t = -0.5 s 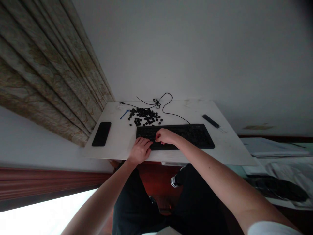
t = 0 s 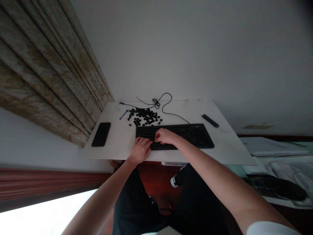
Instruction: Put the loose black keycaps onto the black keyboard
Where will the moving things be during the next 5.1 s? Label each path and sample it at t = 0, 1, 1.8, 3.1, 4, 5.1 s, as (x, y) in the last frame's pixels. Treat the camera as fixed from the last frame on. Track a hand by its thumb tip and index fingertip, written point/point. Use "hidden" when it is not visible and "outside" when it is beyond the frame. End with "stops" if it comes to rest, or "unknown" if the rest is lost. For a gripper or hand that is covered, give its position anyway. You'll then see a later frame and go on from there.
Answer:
left hand: (150, 148)/(154, 143) (142, 144)/(148, 138) (144, 147)/(151, 142) (150, 148)/(154, 143) stops

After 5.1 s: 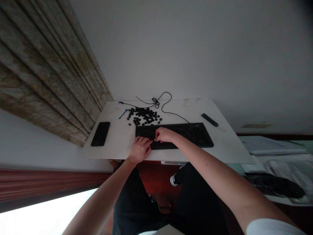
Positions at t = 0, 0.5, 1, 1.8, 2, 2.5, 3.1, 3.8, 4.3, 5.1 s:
left hand: (150, 147)/(154, 142) (150, 147)/(154, 142) (150, 147)/(153, 142) (153, 148)/(156, 142) (153, 148)/(156, 142) (153, 148)/(156, 142) (153, 148)/(156, 142) (153, 147)/(154, 141) (145, 143)/(145, 138) (143, 143)/(142, 136)
right hand: (155, 142)/(156, 141) (156, 140)/(157, 140) (158, 142)/(159, 142) (159, 141)/(159, 142) (159, 141)/(159, 141) (158, 141)/(159, 141) (158, 141)/(159, 141) (158, 141)/(159, 141) (159, 143)/(161, 142) (161, 120)/(161, 120)

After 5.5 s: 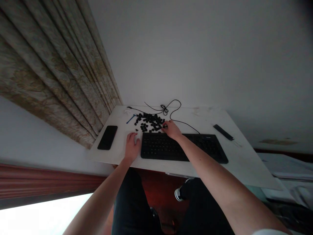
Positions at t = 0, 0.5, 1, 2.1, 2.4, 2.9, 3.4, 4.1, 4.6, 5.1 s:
black keycap: hidden (136, 124) (137, 124) (159, 143) (157, 151) (154, 153) (154, 153) (154, 153) hidden hidden
left hand: (138, 139)/(139, 134) (137, 126)/(136, 121) (139, 124)/(139, 120) (157, 146)/(159, 140) (149, 155)/(153, 148) (152, 156)/(154, 152) (152, 156)/(154, 152) (153, 156)/(154, 151) (152, 153)/(154, 148) (138, 132)/(140, 127)
right hand: (162, 130)/(163, 126) (164, 130)/(166, 125) (165, 129)/(166, 125) (158, 145)/(157, 143) (156, 152)/(155, 152) (155, 154)/(154, 155) (155, 154)/(156, 153) (156, 148)/(159, 148) (181, 134)/(182, 137) (169, 131)/(170, 127)

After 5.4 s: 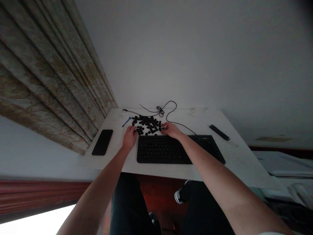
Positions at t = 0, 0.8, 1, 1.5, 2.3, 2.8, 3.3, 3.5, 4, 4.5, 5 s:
black keycap: hidden hidden hidden hidden hidden (154, 119) (166, 136) (169, 140) (174, 144) (196, 139) (196, 138)
left hand: (136, 132)/(138, 128) (146, 121)/(147, 119) (145, 121)/(146, 120) (145, 125)/(146, 125) (153, 119)/(154, 119) (154, 120)/(157, 116) (164, 139)/(167, 130) (167, 142)/(169, 136) (171, 147)/(174, 141) (170, 156)/(169, 150) (176, 167)/(171, 152)
right hand: (162, 133)/(162, 128) (164, 131)/(164, 128) (164, 131)/(164, 128) (159, 129)/(162, 126) (161, 130)/(163, 126) (160, 129)/(163, 125) (167, 136)/(164, 136) (170, 141)/(165, 139) (175, 144)/(171, 144) (194, 138)/(193, 139) (195, 139)/(195, 139)

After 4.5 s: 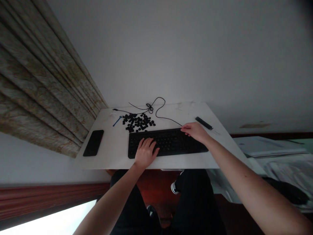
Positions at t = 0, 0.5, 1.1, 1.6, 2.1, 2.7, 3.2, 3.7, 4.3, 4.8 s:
black keycap: hidden hidden hidden hidden hidden hidden (147, 113) (153, 122) (152, 124) (154, 128)
left hand: (158, 148)/(158, 143) (164, 158)/(160, 145) (164, 157)/(160, 144) (146, 122)/(147, 120) (144, 118)/(145, 118) (142, 118)/(144, 117) (145, 111)/(145, 111) (151, 123)/(151, 119) (151, 123)/(151, 119) (153, 126)/(155, 126)
right hand: (180, 130)/(180, 131) (181, 131)/(182, 131) (181, 132)/(182, 130) (181, 132)/(183, 131) (179, 128)/(182, 131) (179, 130)/(182, 131) (179, 129)/(182, 131) (180, 129)/(181, 131) (180, 129)/(181, 131) (171, 124)/(172, 124)

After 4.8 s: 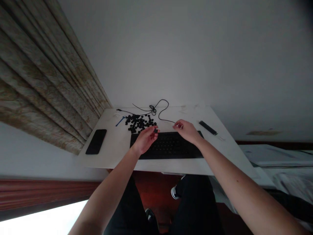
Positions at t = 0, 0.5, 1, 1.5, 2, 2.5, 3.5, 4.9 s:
black keycap: (156, 131) (155, 130) (166, 131) (167, 130) (156, 136) stops
left hand: (155, 128)/(157, 128) (154, 126)/(155, 128) (135, 141)/(136, 137) (150, 160)/(146, 145) (150, 158)/(145, 145) (150, 158)/(146, 146) (147, 153)/(146, 146) (144, 149)/(143, 144)
right hand: (173, 127)/(174, 127) (153, 132)/(153, 132) (163, 131)/(164, 129) (165, 130)/(167, 129) (155, 137)/(155, 138) (154, 139)/(154, 138) (154, 139)/(155, 138) (153, 128)/(156, 129)

